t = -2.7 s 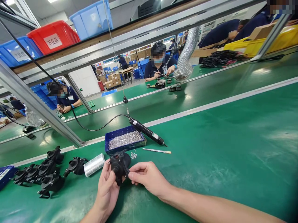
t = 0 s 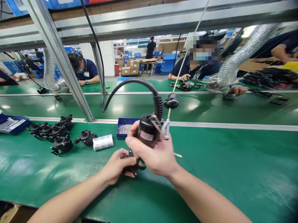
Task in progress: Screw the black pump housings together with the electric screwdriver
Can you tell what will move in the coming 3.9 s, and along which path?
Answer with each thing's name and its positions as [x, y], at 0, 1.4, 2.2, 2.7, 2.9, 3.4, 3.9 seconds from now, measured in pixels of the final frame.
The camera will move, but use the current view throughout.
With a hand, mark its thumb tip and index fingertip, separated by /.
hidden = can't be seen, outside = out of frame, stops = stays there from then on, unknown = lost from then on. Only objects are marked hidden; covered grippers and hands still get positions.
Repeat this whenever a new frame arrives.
black electric screwdriver: [146, 139] [143, 136] [146, 144] [138, 151] [141, 145] [155, 127] [160, 129]
black pump housing: [133, 165] [138, 172] hidden hidden hidden [139, 174] [140, 170]
left hand: [139, 158]/[133, 155] [146, 167]/[136, 163] unknown
right hand: [128, 136]/[132, 135] [127, 137]/[132, 137] [129, 145]/[134, 140] [121, 168]/[125, 158] [124, 157]/[127, 152] [139, 121]/[144, 120] [150, 131]/[150, 124]

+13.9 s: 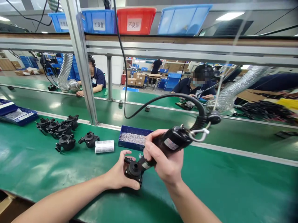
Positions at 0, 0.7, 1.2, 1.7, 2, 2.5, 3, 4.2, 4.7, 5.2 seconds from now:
black electric screwdriver: [164, 147] [139, 152] [276, 162] [173, 135] [165, 131] [165, 136] stops
black pump housing: [134, 171] [132, 173] [156, 188] [148, 183] [238, 189] stops
black pump housing: [66, 142] [66, 142] [66, 142] [66, 142] [66, 142] [127, 184] [158, 188] [153, 190] [153, 189] [145, 185]
left hand: [140, 184]/[133, 157] [145, 180]/[141, 158] [175, 216]/[160, 177] [148, 181]/[152, 176] [79, 144]/[76, 135] [115, 195]/[139, 188] [136, 160]/[141, 156] [149, 175]/[144, 180] [150, 174]/[143, 178] [156, 178]/[146, 176]
right hand: [145, 141]/[150, 137] [121, 150]/[129, 149] [244, 143]/[275, 140] [161, 131]/[165, 131] [160, 132]/[160, 125] [151, 162]/[147, 163] [147, 162]/[145, 164] [157, 161]/[152, 161] [157, 160]/[153, 162] [158, 158]/[153, 160]

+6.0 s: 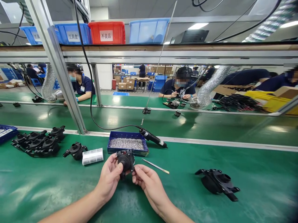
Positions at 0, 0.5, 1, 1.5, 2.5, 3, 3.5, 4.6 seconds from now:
black electric screwdriver: [153, 138] [153, 138] [153, 138] [153, 138] [153, 138] [153, 138] [153, 137] [145, 148]
black pump housing: [125, 162] [126, 162] [126, 162] [125, 161] [123, 162] [121, 161] [128, 181] [138, 193]
left hand: [123, 163]/[121, 156] [121, 163]/[124, 155] [121, 163]/[123, 156] [122, 165]/[122, 154] [113, 153]/[117, 159] [115, 152]/[120, 155] [135, 174]/[132, 174] [141, 184]/[134, 181]
right hand: [135, 166]/[132, 171] [133, 171]/[132, 171] [133, 172]/[132, 170] [132, 172]/[130, 171] [138, 179]/[133, 177] [142, 168]/[139, 176] [151, 139]/[151, 135] [133, 140]/[138, 136]

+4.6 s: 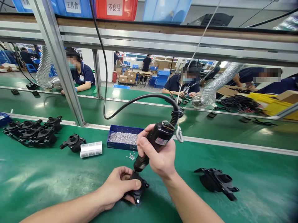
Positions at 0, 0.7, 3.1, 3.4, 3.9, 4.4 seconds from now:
black electric screwdriver: [153, 146] [149, 150] [143, 157] [149, 147] [145, 149] [151, 127]
black pump housing: [136, 188] [136, 188] [127, 174] [134, 182] [133, 183] [134, 185]
left hand: [143, 182]/[135, 176] [144, 182]/[135, 176] [134, 165]/[128, 166] [138, 177]/[131, 173] [138, 179]/[132, 174] [126, 160]/[128, 155]
right hand: [141, 137]/[146, 132] [135, 143]/[140, 140] [126, 147]/[133, 145] [135, 136]/[142, 135] [130, 141]/[135, 141] [144, 126]/[147, 127]

